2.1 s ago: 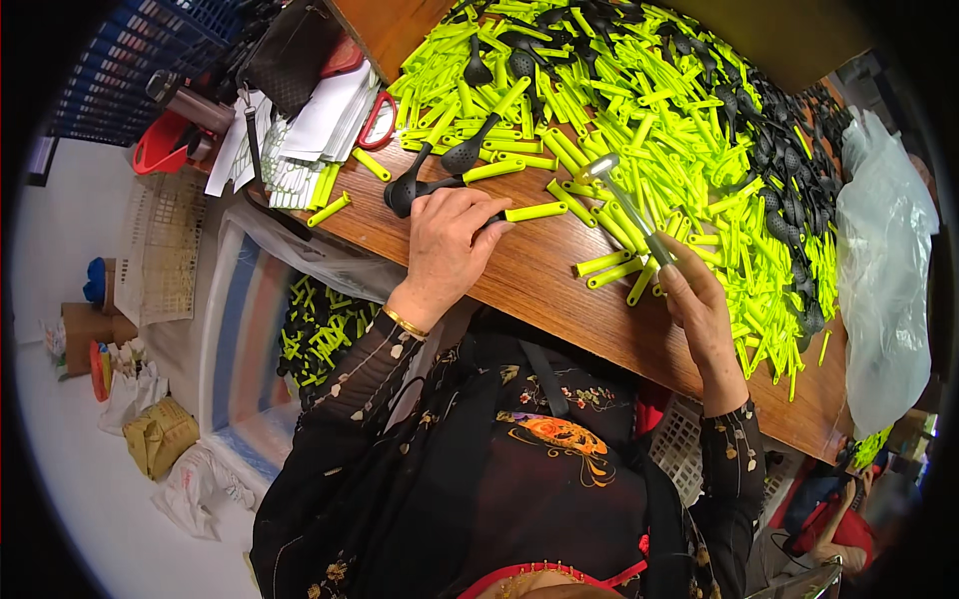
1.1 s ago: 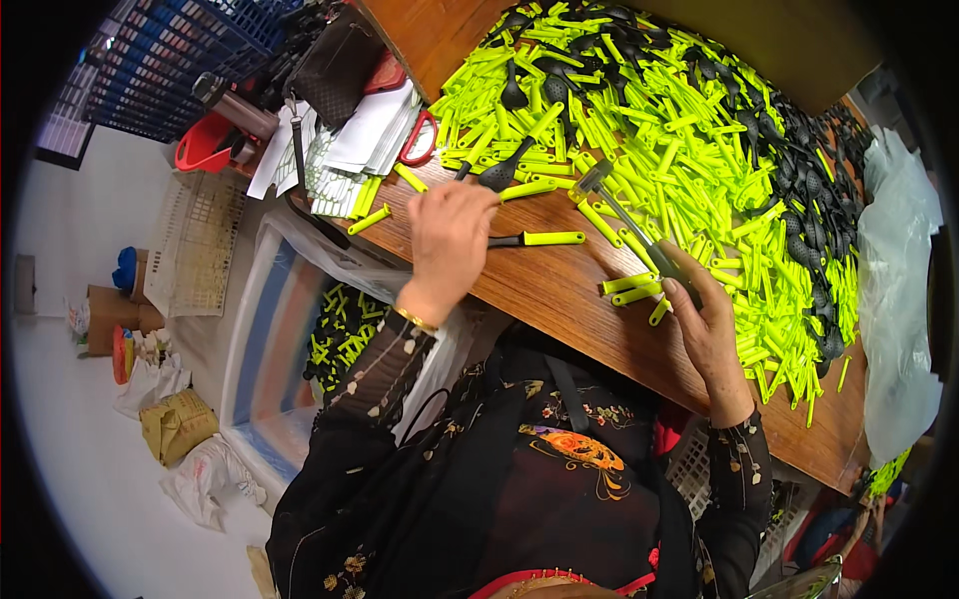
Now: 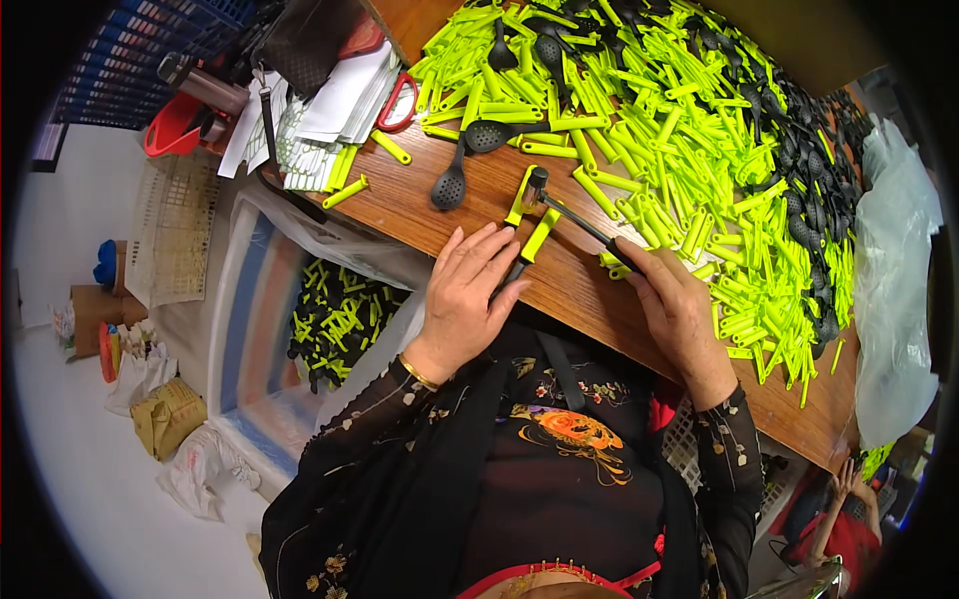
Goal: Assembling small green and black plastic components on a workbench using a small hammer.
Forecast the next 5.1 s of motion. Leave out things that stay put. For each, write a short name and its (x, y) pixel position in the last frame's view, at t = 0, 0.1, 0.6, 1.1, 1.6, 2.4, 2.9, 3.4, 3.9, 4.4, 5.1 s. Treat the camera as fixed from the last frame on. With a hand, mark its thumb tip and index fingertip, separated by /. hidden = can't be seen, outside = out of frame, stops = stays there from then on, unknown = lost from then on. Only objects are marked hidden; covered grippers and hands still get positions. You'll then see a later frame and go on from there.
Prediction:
small hammer: (590, 229) (591, 229) (573, 232) (618, 202) (633, 209) (619, 216) (614, 218) (621, 227) (576, 237) (552, 246) (550, 249)
black spoon with green handle: (524, 259) (522, 254) (522, 248) (506, 234) (446, 262) hidden hidden hidden hidden hidden hidden
black spoon with green handle: (511, 223) (512, 221) (511, 221) (501, 218) (465, 246) hidden hidden hidden hidden hidden hidden
black spoon with green handle: (460, 148) (460, 148) (460, 148) (460, 148) (460, 148) (460, 148) (460, 148) (440, 145) (506, 252) (491, 248) (484, 250)
left hand: (521, 285)/(516, 244) (518, 277)/(516, 243) (513, 266)/(511, 239) (502, 253)/(501, 215) (451, 258)/(464, 224) (335, 361)/(332, 363) (330, 198)/(309, 178) (430, 153)/(429, 131) (477, 238)/(486, 219) (477, 236)/(469, 234) (478, 237)/(468, 236)
right hand: (634, 279)/(622, 241) (634, 280)/(623, 243) (634, 276)/(616, 245) (656, 259)/(649, 223) (666, 271)/(666, 232) (661, 275)/(661, 237) (654, 277)/(651, 238) (654, 286)/(654, 246) (628, 292)/(621, 255) (609, 293)/(599, 258) (605, 296)/(596, 262)

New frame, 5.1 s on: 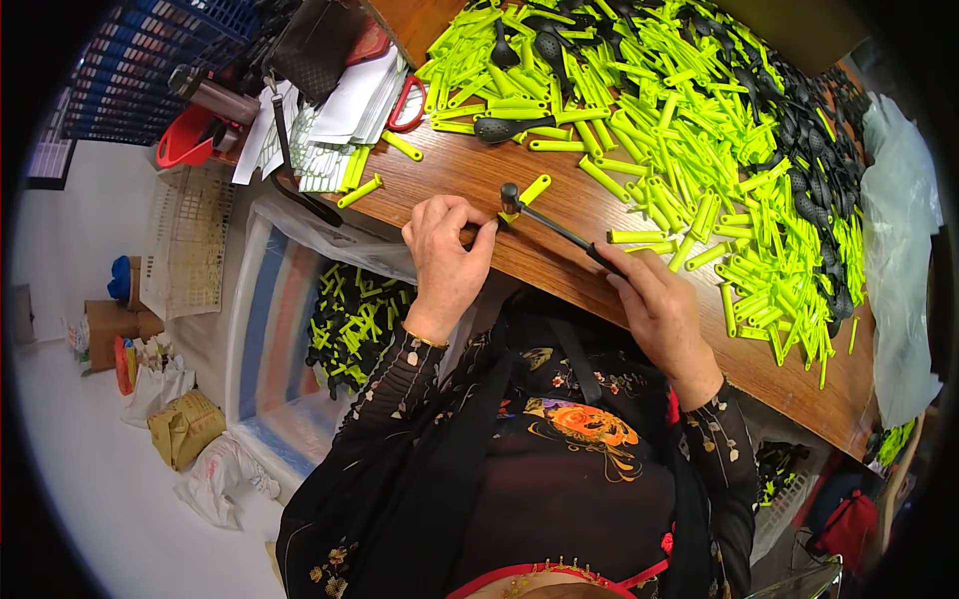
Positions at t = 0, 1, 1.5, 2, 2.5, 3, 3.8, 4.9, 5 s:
small hammer: (563, 234) (527, 254) (549, 223) (538, 227) (566, 220) (551, 226) (584, 216) (640, 196) (635, 197)
black spoon with green handle: (499, 222) (474, 262) (460, 247) (463, 248) (464, 250) (463, 262) (345, 305) hidden hidden
left hand: (492, 227)/(482, 226) (470, 273)/(472, 271) (459, 259)/(471, 261) (465, 257)/(479, 259) (466, 259)/(479, 262) (466, 270)/(478, 264) (351, 304)/(355, 310) (537, 119)/(548, 108) (523, 123)/(537, 108)
right hand: (620, 278)/(609, 244) (585, 294)/(570, 259) (590, 286)/(581, 249) (586, 284)/(567, 248) (600, 275)/(592, 238) (601, 270)/(587, 234) (616, 269)/(617, 235) (646, 261)/(653, 225) (643, 264)/(649, 228)

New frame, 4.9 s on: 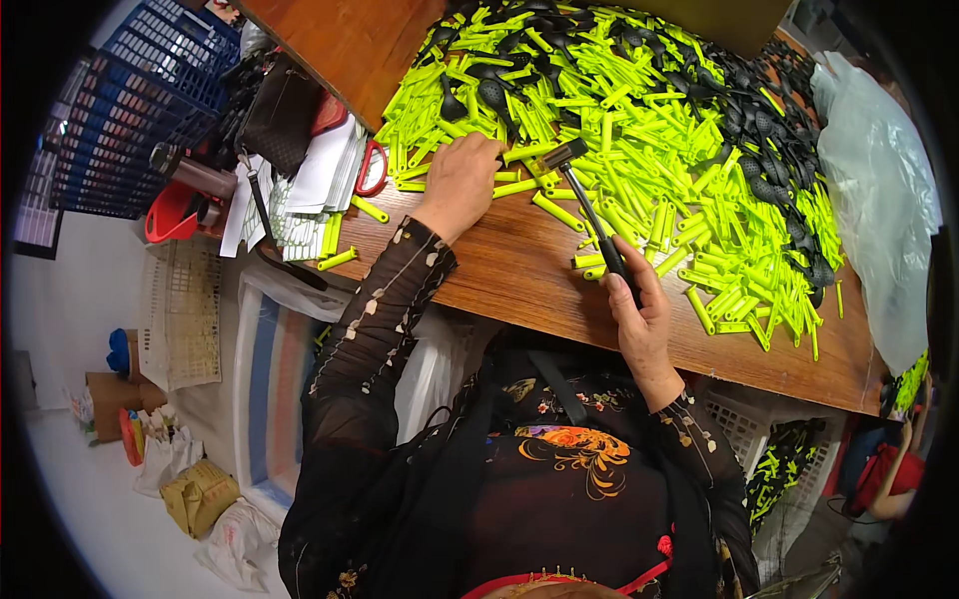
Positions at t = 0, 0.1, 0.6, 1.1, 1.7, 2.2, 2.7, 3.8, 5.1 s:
small hammer: (593, 220) (590, 222) (502, 282) (478, 265) (479, 278) (506, 237) (488, 228) (611, 204) (836, 317)
black spoon with green handle: (501, 157) (485, 153) (429, 311) (427, 297) (424, 303) (424, 326) (515, 344) hidden hidden
left hand: (490, 165)/(498, 153) (475, 173)/(486, 156) (431, 315)/(436, 316) (433, 300)/(444, 309) (430, 303)/(443, 311) (421, 321)/(448, 307) (516, 342)/(530, 338) (345, 375)/(334, 380) unknown
right hand: (609, 280)/(612, 244) (607, 284)/(608, 248) (562, 317)/(544, 281) (534, 305)/(510, 271) (538, 300)/(509, 272) (545, 291)/(531, 267) (523, 288)/(504, 292) (617, 264)/(598, 252) (822, 337)/(831, 326)

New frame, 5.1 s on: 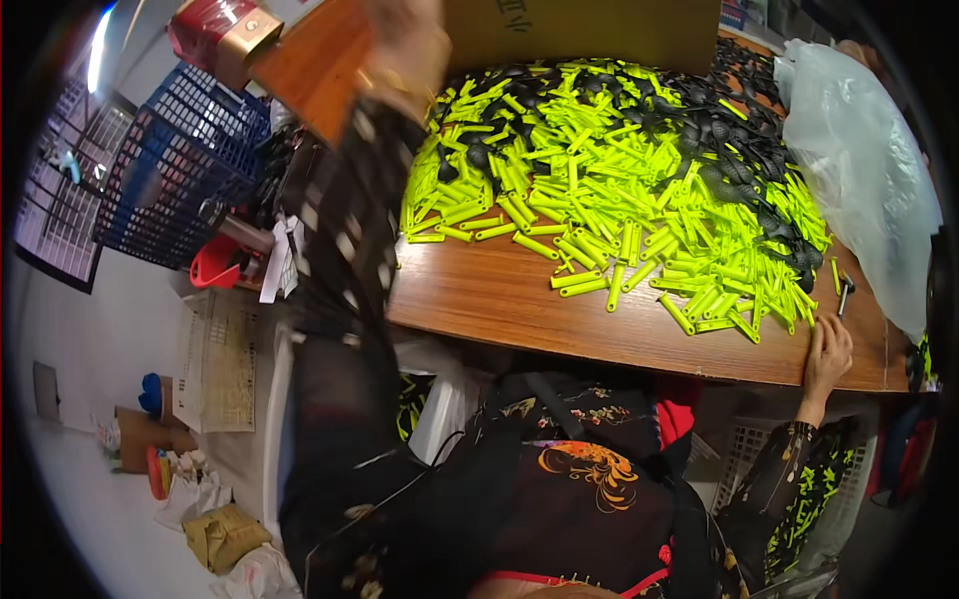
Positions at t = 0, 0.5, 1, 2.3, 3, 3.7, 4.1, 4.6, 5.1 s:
small hammer: (841, 305) (846, 314) (840, 327) stops
black slotted spoon head: hidden hidden hidden (674, 157) (654, 200) (581, 249) stops
green plastic handle: hidden hidden hidden (690, 155) (667, 208) (643, 258) stops
black slotted spoon head: hidden hidden hidden (655, 126) (655, 126) (649, 130) (657, 170) (646, 180) (646, 180)
black slotted spoon head: hidden hidden hidden hidden hidden hidden (612, 88) (613, 145) (626, 153)
left hand: outside (685, 184)/(689, 173) (635, 114)/(617, 97) (668, 167)/(678, 168) (660, 221)/(658, 203) (620, 121)/(616, 123) (626, 113)/(608, 92) (621, 139)/(608, 117) (627, 183)/(631, 170)
right hand: (830, 329)/(837, 316) (808, 317)/(814, 318) (805, 276)/(807, 264) (698, 157)/(699, 147) (668, 213)/(672, 206) (658, 169)/(661, 149) (668, 206)/(667, 198) (707, 234)/(708, 226) (687, 216)/(688, 215)

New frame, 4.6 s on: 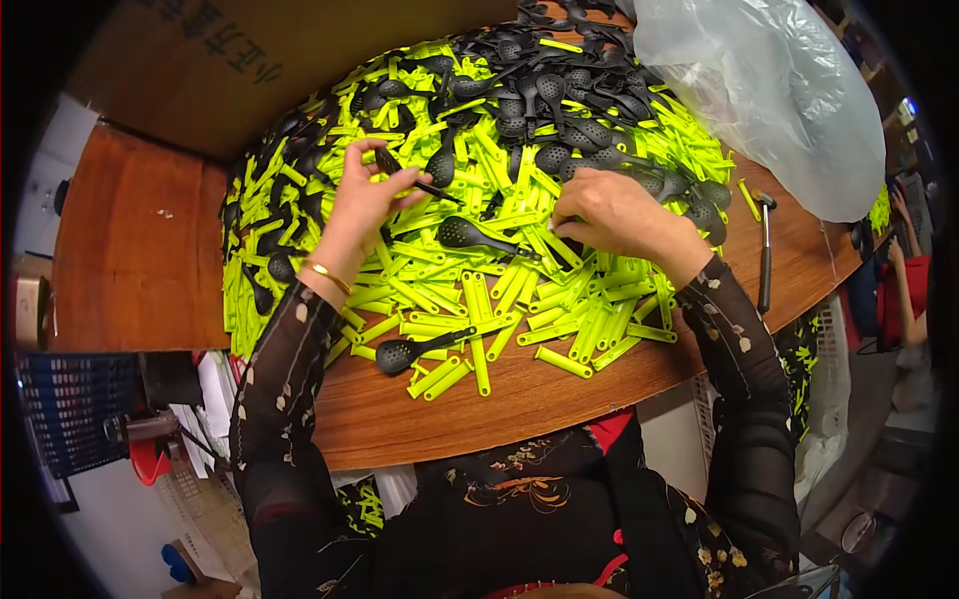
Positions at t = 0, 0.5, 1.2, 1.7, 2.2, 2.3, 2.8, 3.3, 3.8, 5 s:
black slotted spoon head: (477, 238) (477, 238) (477, 238) (477, 238) (477, 238) (477, 238) (477, 238) (477, 238) (477, 238) (462, 269)
black slotted spoon head: (408, 175) (426, 183) (455, 196) (472, 212) (481, 230) (481, 229) (473, 267) (409, 264) (340, 351) (340, 351)
green plastic handle: hidden hidden (523, 164) (519, 178) (525, 184) (527, 186) (521, 205) (449, 232) hidden hidden
left hand: (413, 164)/(390, 141) (443, 216)/(439, 199) (447, 204)/(451, 191) (473, 230)/(475, 213) (487, 245)/(491, 229) (489, 246)/(493, 232) (498, 262)/(503, 255) (428, 265)/(436, 263) (355, 222)/(352, 217) (456, 269)/(486, 247)
right hand: (563, 231)/(562, 220) (531, 219)/(532, 217) (501, 183)/(495, 171) (508, 183)/(491, 181) (516, 185)/(491, 176) (514, 189)/(488, 179) (495, 237)/(486, 214) (494, 224)/(480, 193) (483, 291)/(460, 291) (542, 239)/(543, 226)

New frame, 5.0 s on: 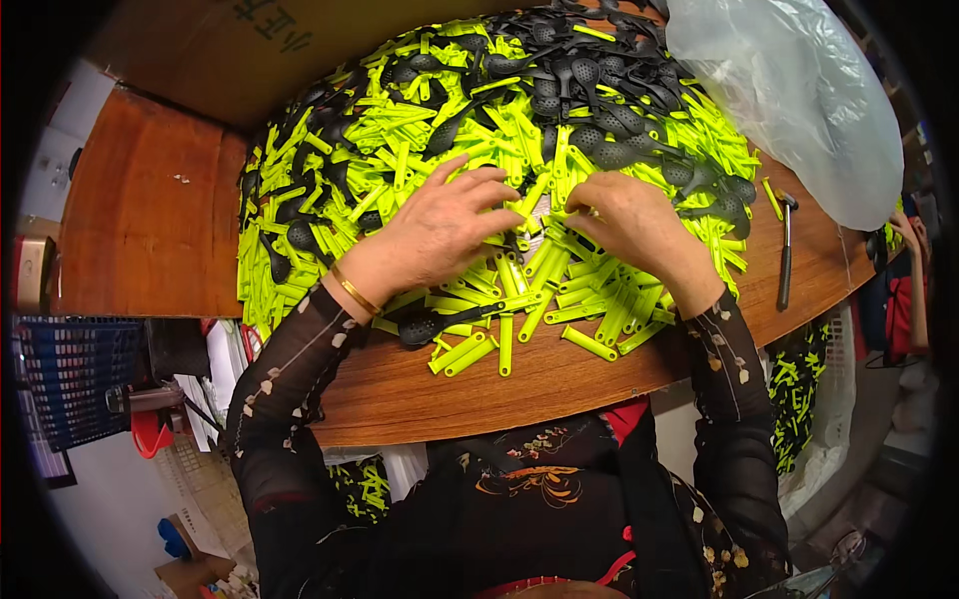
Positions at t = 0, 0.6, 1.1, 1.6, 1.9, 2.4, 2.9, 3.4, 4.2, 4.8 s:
black slotted spoon head: (494, 243) (537, 200) (527, 208) (528, 207) (527, 208) (527, 221) (509, 183) (425, 346) (425, 346) hidden
green plastic handle: hidden (580, 167) (564, 180) (568, 175) (568, 178) (561, 173) (553, 143) hidden hidden hidden
black slotted spoon head: hidden hidden hidden hidden hidden hidden hidden hidden (462, 202) (492, 184)
left hand: (488, 242)/(521, 221) (530, 218)/(528, 203) (519, 218)/(517, 208) (523, 227)/(533, 212) (524, 230)/(533, 216) (527, 236)/(537, 217) (524, 182)/(528, 180) (358, 173)/(367, 162) (469, 214)/(488, 191) (495, 198)/(513, 176)
right hand: (577, 219)/(578, 207) (577, 167)/(568, 161) (554, 192)/(538, 181) (549, 194)/(547, 185) (553, 187)/(544, 178) (543, 196)/(541, 157) (524, 166)/(535, 135) (581, 247)/(575, 231) (527, 183)/(506, 165) (569, 158)/(556, 112)

